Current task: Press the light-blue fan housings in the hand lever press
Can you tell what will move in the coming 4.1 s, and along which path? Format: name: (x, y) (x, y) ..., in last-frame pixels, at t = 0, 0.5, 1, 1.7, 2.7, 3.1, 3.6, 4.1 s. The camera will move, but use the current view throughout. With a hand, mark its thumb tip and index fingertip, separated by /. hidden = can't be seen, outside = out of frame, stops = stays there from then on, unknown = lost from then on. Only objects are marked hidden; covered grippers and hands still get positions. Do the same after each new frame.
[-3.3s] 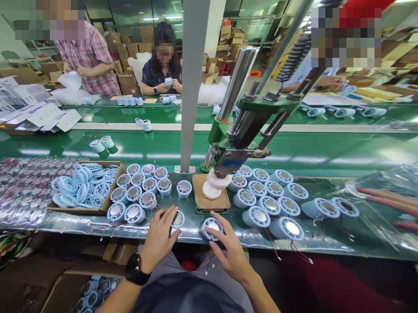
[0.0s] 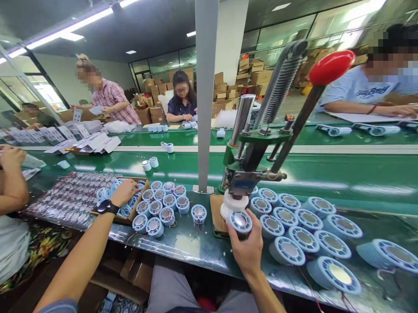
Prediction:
press lever with red knob: (304, 117) (304, 117) (304, 117) (304, 117) (304, 117) (297, 124) (297, 124) (340, 243)
light-blue fan housing: (240, 223) outside (407, 274) (407, 274) (407, 274) hidden hidden hidden
light-blue fan housing: (199, 214) (199, 214) (199, 214) (203, 238) (202, 234) (219, 204) (233, 208) (232, 208)
light-blue ring cover: (240, 220) outside (416, 274) (416, 274) (416, 274) hidden hidden hidden
light-blue ring cover: hidden (183, 245) (183, 235) (198, 240) (202, 232) (219, 202) hidden hidden
left hand: (142, 184)/(139, 189) (177, 243)/(189, 250) (185, 242)/(186, 228) (198, 248)/(193, 222) (205, 238)/(203, 221) (227, 211)/(224, 196) (240, 215)/(233, 196) (237, 217)/(228, 192)
right hand: (230, 224)/(245, 211) (399, 266)/outside (287, 250)/(280, 231) (210, 249)/(207, 229) (239, 222)/(234, 199) (338, 36)/(299, 69) (369, 31)/(322, 57) (345, 288)/(344, 290)

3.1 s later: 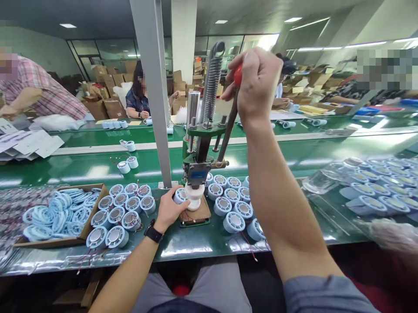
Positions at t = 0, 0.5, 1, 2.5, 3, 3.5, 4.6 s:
press lever with red knob: (231, 120) (231, 120) (259, 208) (236, 111) stops
light-blue fan housing: (181, 197) (193, 197) (193, 197) (196, 199) (235, 205) (293, 215) (293, 215)
light-blue fan housing: hidden hidden hidden (163, 227) (159, 224) (154, 222) (190, 239)
light-blue ring cover: (181, 195) hidden hidden (196, 198) (235, 204) (295, 213) (295, 213)
left hand: (188, 202)/(185, 189) (199, 203)/(193, 186) (197, 205)/(188, 184) (154, 231)/(166, 215) (170, 217)/(171, 200) (68, 229)/(74, 226) (164, 248)/(162, 220)
right hand: (245, 48)/(225, 72) (261, 48)/(237, 63) (260, 241)/(259, 244) (188, 200)/(203, 187) unknown

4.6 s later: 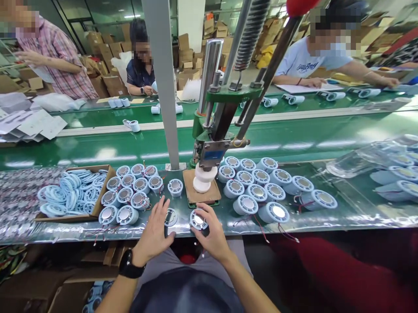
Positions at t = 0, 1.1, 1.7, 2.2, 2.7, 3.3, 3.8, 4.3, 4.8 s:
press lever with red knob: (271, 70) (271, 70) (271, 70) (257, 87) (281, 191) (269, 72) stops
light-blue fan housing: (199, 221) (182, 217) (180, 217) (201, 182) (204, 183) (204, 183) (206, 182) (251, 190) (306, 200)
light-blue ring cover: (170, 217) (182, 214) (180, 214) (201, 179) hidden hidden (206, 180) (252, 188) (310, 199)
light-blue ring cover: hidden hidden hidden hidden hidden hidden hidden (139, 218) (163, 214)
left hand: (172, 227)/(170, 202) (180, 223)/(178, 202) (183, 222)/(177, 204) (206, 186)/(200, 171) (179, 191)/(186, 174) (162, 195)/(160, 181) (99, 184)/(99, 184) (137, 223)/(136, 223) (167, 220)/(164, 207)
right hand: (196, 225)/(194, 213) (180, 221)/(182, 204) (189, 224)/(179, 204) outside (269, 207)/(271, 198) (286, 78)/(332, 6) (196, 182)/(216, 167) unknown

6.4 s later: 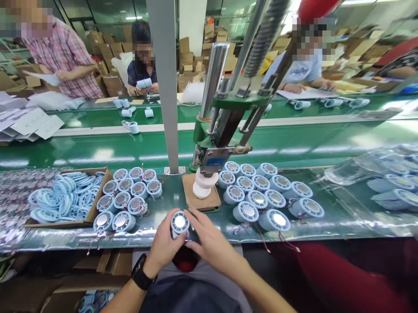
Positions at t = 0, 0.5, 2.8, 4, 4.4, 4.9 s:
press lever with red knob: (278, 76) (267, 90) (281, 73) stops
light-blue fan housing: (180, 224) (193, 184) (342, 222) (324, 205) stops
light-blue fan housing: (123, 223) (123, 223) (123, 223) (188, 226) (195, 228) (179, 223)
light-blue ring cover: (180, 222) (193, 182) (357, 224) (329, 204) stops
light-blue ring cover: hidden hidden hidden (165, 223) (172, 217) (180, 220)
left hand: (182, 229)/(179, 209) (200, 192)/(195, 175) (88, 189)/(86, 194) (162, 233)/(165, 211) (173, 227)/(170, 203) (180, 225)/(176, 202)
right hand: (192, 231)/(187, 205) outside (291, 216)/(322, 209) (184, 232)/(179, 232) (192, 234)/(193, 220) (175, 225)/(182, 208)

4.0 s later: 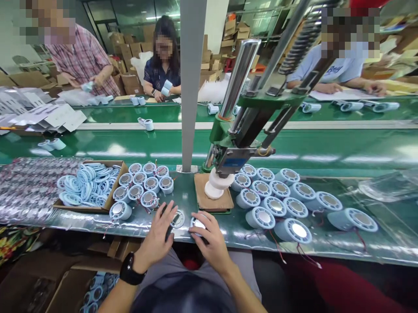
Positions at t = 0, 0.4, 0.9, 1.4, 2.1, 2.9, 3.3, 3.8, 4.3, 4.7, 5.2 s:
press lever with red knob: (313, 76) (313, 76) (313, 76) (313, 76) (294, 88) (306, 78) (314, 71) stops
light-blue fan housing: (199, 225) (206, 228) (190, 221) (189, 219) (217, 186) (216, 188) (216, 188) (223, 190) (393, 243) (352, 228) (352, 224)
light-blue fan housing: (149, 201) (149, 201) (149, 201) (149, 201) (149, 201) (156, 204) (185, 202) stops
light-blue ring cover: (176, 219) (183, 214) (192, 218) (190, 217) hidden hidden hidden (225, 189) (401, 239) (357, 226) (358, 223)
light-blue ring cover: hidden hidden hidden hidden hidden hidden hidden hidden (126, 195) (172, 219) (171, 215)
left hand: (172, 228)/(176, 207) (183, 225)/(182, 200) (190, 223)/(188, 200) (191, 224)/(189, 206) (228, 193)/(222, 177) (164, 219)/(167, 206) (172, 215)/(180, 197) (99, 196)/(101, 197) (132, 200)/(134, 194) (170, 219)/(173, 208) (173, 225)/(170, 203)
right hand: (194, 230)/(189, 229) (202, 233)/(204, 219) (185, 223)/(193, 207) (195, 227)/(187, 209) outside unknown

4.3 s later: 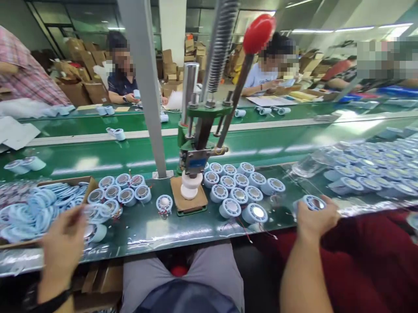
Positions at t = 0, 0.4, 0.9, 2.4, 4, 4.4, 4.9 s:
press lever with red knob: (239, 87) (239, 87) (239, 87) (239, 87) (281, 121) (231, 93) (231, 93)
light-blue fan housing: (311, 206) (285, 201) (285, 198) (285, 198) hidden hidden hidden
light-blue fan housing: (164, 205) (164, 205) (162, 205) (167, 226) (189, 186) (188, 188) (241, 194)
light-blue fan housing: (143, 194) (143, 194) (143, 194) (143, 194) (143, 194) (141, 196) (159, 207)
light-blue ring cover: (313, 203) (287, 199) (288, 196) (288, 196) hidden hidden hidden
light-blue ring cover: (96, 213) (151, 228) (150, 224) (166, 222) hidden (187, 187) (243, 193)
left hand: (104, 217)/(105, 210) (149, 228)/(152, 216) (153, 234)/(147, 211) (167, 229)/(159, 209) (193, 198)/(183, 177) (153, 215)/(158, 202) (90, 206)/(99, 199)
right hand: (297, 199)/(314, 195) (266, 195)/(275, 190) (157, 211)/(153, 198) (166, 228)/(170, 211) (313, 107)/(298, 90) (189, 189)/(210, 172) unknown

